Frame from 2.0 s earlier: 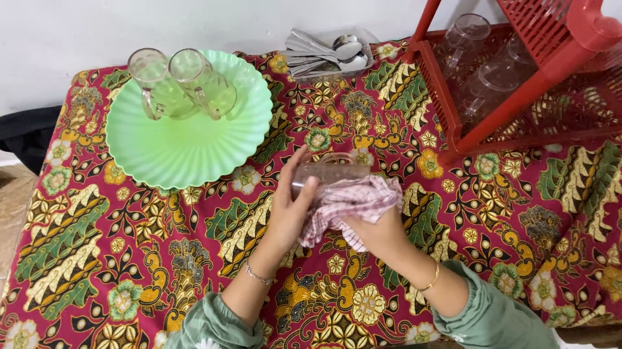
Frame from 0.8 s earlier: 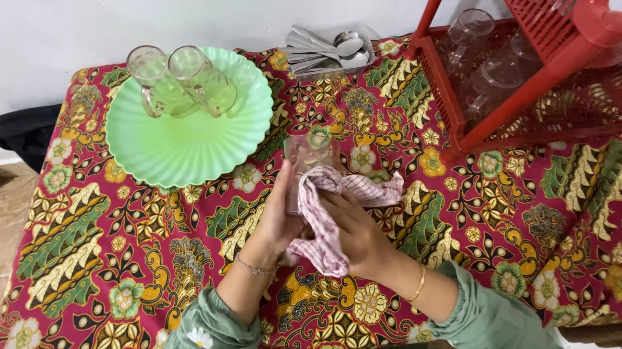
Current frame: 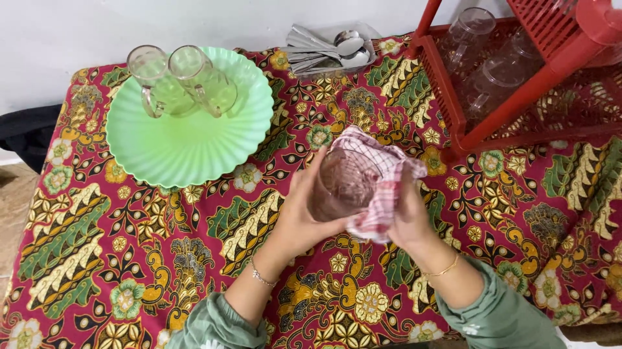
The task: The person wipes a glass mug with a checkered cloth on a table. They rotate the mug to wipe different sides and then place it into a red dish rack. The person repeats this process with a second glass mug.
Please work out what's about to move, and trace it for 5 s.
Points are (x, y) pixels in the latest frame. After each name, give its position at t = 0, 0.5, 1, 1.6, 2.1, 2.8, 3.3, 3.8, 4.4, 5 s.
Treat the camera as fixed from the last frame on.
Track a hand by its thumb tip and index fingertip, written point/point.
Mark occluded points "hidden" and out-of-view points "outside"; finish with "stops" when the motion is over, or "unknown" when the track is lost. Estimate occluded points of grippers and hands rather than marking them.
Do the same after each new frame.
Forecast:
clear glass mug: (346, 182) (304, 168) (309, 172) (316, 166) (412, 165) (600, 101) (508, 97) hidden hidden (515, 100)
clear glass mug: (202, 79) (202, 79) (202, 79) (202, 79) (202, 79) (202, 79) (202, 79) (202, 79) (182, 99) (291, 156)
red and white checkered cloth: (381, 180) (349, 196) (372, 173) (372, 191) (464, 191) (551, 165) (505, 160) (416, 146) (256, 164) (351, 153)
left hand: (356, 224)/(323, 147) (318, 186)/(305, 148) (323, 186)/(339, 164) (340, 201)/(282, 142) (371, 154)/(387, 170) (493, 143)/(499, 126) (442, 125)/(459, 108) (379, 151)/(388, 134) (212, 116)/(205, 123) (285, 157)/(299, 170)
right hand: (401, 163)/(362, 143) (339, 214)/(333, 195) (330, 212)/(327, 189) (379, 178)/(374, 154) (411, 214)/(475, 153) (593, 108)/outside (494, 111)/(520, 102) (387, 118)/(429, 101) (244, 156)/(251, 132) (348, 151)/(377, 138)

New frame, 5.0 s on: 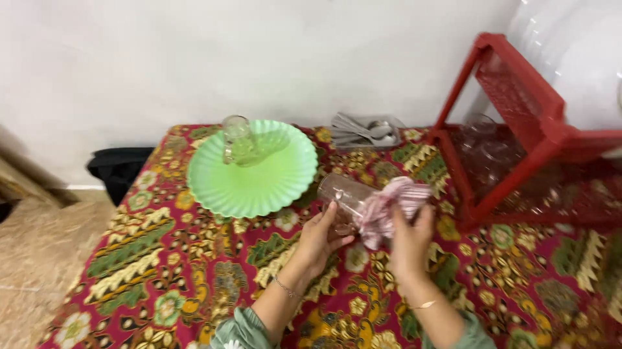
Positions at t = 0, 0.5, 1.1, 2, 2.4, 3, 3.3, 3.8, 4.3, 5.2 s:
clear glass mug: (348, 199) (368, 212) stops
red and white checkered cloth: (391, 207) (373, 222) (368, 223) (363, 217) (363, 222) (365, 221) (363, 222) (359, 219) (359, 217) (363, 216)
left hand: (334, 202)/(342, 216) (353, 225)/(360, 234) (325, 204)/(337, 200) (353, 215)/(336, 190) (339, 207)/(347, 197) (350, 218)/(347, 201) stops
right hand: (390, 204)/(414, 197) (375, 231)/(366, 221) (369, 234)/(360, 229) (363, 234)/(355, 231) (366, 236)/(359, 231) (371, 237)/(363, 238) (369, 243)/(361, 241) (362, 237)/(355, 237) (364, 237)/(356, 237) (365, 227)/(358, 235)

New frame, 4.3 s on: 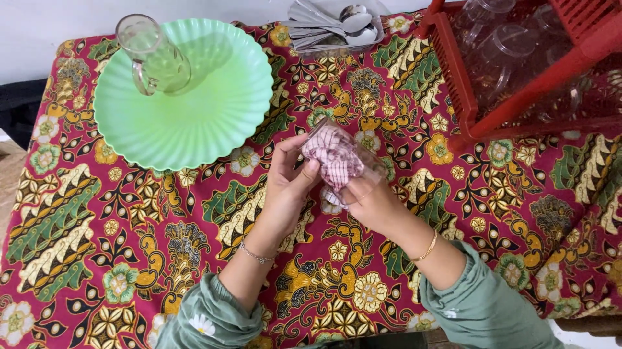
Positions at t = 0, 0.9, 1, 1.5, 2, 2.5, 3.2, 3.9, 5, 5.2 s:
clear glass mug: (341, 160) (346, 164) (345, 162) (348, 163) (348, 165) (345, 167) (349, 165) (347, 163) (324, 140) (312, 150)
red and white checkered cloth: (334, 158) (339, 159) (338, 158) (342, 158) (342, 163) (343, 169) (342, 160) (341, 160) (358, 160) (347, 173)
left hand: (315, 159)/(306, 135) (319, 163)/(311, 139) (319, 163)/(310, 139) (324, 165)/(314, 140) (316, 163)/(312, 145) (324, 166)/(307, 153) (332, 170)/(323, 133) (328, 165)/(315, 133) (304, 154)/(284, 119) (293, 145)/(283, 127)
right hand: (343, 182)/(333, 182) (342, 174)/(334, 184) (346, 185)/(339, 188) (340, 175)/(331, 179) (336, 177)/(330, 173) (333, 171)/(331, 162) (346, 183)/(340, 187) (341, 184)/(334, 184) (349, 173)/(346, 171) (337, 178)/(338, 175)

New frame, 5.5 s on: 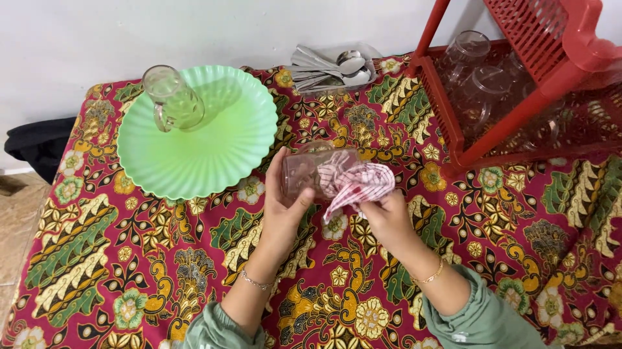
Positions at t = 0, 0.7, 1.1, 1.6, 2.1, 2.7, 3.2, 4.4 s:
left hand: (315, 185)/(283, 147) (286, 177)/(286, 156) (302, 182)/(288, 150) (326, 194)/(294, 156) (311, 183)/(293, 156) (319, 188)/(292, 151) (322, 194)/(291, 150) (310, 206)/(300, 154)
right hand: (357, 201)/(348, 197) (346, 202)/(341, 209) (356, 196)/(350, 194) (360, 199)/(352, 193) (357, 204)/(346, 196) (357, 202)/(349, 200) (364, 203)/(356, 199) (370, 188)/(364, 174)

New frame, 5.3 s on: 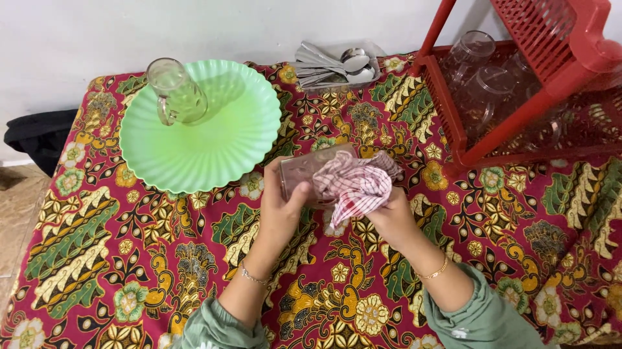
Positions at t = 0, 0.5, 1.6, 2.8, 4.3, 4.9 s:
clear glass mug: (318, 174) (333, 182) (347, 192) (335, 180) stops
red and white checkered cloth: (355, 184) (363, 183) (367, 199) (366, 176) (357, 187) (354, 188)
left hand: (311, 181)/(291, 156) (334, 215)/(319, 168) (336, 221)/(329, 166) (334, 211)/(324, 175) (345, 215)/(322, 172) (319, 187)/(304, 157)
right hand: (353, 199)/(344, 184) (363, 202)/(352, 189) (370, 209)/(351, 181) (377, 177)/(365, 170) (355, 196)/(346, 185) (351, 197)/(340, 184)

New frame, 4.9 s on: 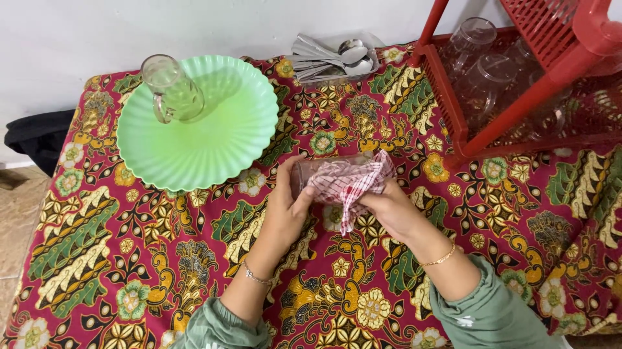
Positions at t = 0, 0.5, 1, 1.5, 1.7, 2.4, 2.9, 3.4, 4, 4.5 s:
red and white checkered cloth: (352, 183) (361, 179) (355, 177) (351, 181) (351, 182) (353, 179) (362, 172) (355, 174) (356, 189) (354, 190)
left hand: (317, 183)/(301, 153) (344, 214)/(330, 166) (319, 179)/(294, 136) (312, 182)/(300, 155) (314, 183)/(301, 157) (298, 170)/(296, 145) (318, 183)/(307, 153) (313, 177)/(297, 142) (334, 209)/(318, 155) (338, 216)/(331, 164)
right hand: (349, 193)/(338, 180) (367, 170)/(358, 159) (353, 190)/(344, 178) (345, 202)/(339, 189) (345, 201)/(339, 189) (351, 197)/(341, 182) (376, 177)/(363, 163) (349, 197)/(342, 180) (358, 196)/(343, 174) (357, 203)/(342, 180)

